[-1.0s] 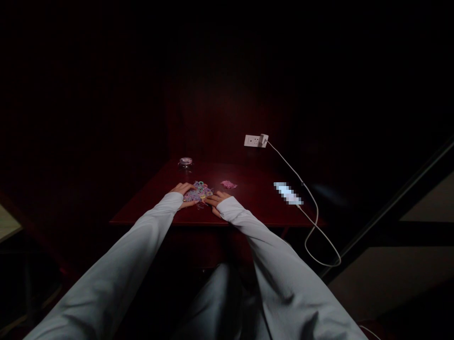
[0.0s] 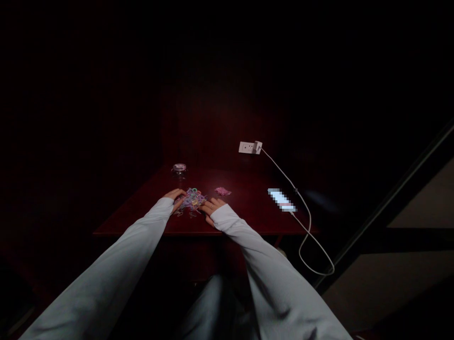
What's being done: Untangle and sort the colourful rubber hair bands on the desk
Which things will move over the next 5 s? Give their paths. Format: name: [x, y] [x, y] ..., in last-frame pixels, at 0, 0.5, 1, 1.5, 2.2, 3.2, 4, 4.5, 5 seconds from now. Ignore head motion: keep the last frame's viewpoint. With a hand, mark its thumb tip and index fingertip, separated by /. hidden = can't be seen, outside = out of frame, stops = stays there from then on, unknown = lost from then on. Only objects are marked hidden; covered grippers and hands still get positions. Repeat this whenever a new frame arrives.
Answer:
left hand: [184, 197]/[186, 197] [183, 195]/[185, 193] [194, 204]/[196, 194] [189, 195]/[191, 191] [191, 201]/[193, 196] [183, 192]/[187, 188] [190, 199]/[192, 198] stops

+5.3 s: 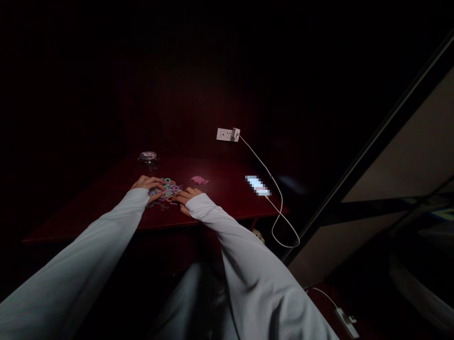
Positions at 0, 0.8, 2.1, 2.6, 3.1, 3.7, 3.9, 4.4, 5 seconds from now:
left hand: [163, 190]/[164, 190] [164, 190]/[164, 189] [169, 191]/[172, 190] [169, 191]/[172, 189] [167, 189]/[169, 185] [173, 190]/[175, 188] stops
right hand: [179, 204]/[171, 199] [178, 201]/[173, 188] [169, 192]/[173, 189] [176, 188]/[177, 191] [178, 190]/[179, 192] [175, 190]/[176, 192] [176, 189]/[177, 191] [177, 188]/[177, 192] [173, 190]/[175, 193]

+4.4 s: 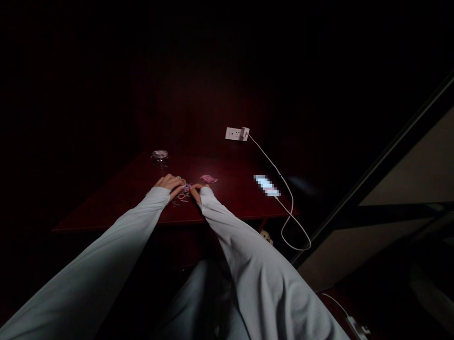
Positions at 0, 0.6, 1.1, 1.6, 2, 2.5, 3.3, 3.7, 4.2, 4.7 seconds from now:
right hand: [188, 186]/[188, 190] [183, 187]/[185, 191] [185, 187]/[187, 193] [189, 185]/[189, 191] [209, 180]/[207, 182] [212, 177]/[213, 179] [178, 189]/[181, 189] [186, 184]/[188, 187] [210, 173]/[211, 177] [209, 176]/[213, 171]

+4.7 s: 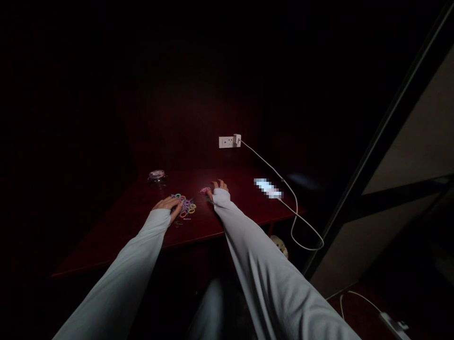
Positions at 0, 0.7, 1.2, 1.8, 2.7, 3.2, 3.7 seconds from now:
right hand: [209, 188]/[211, 183] [203, 183]/[201, 183] unknown

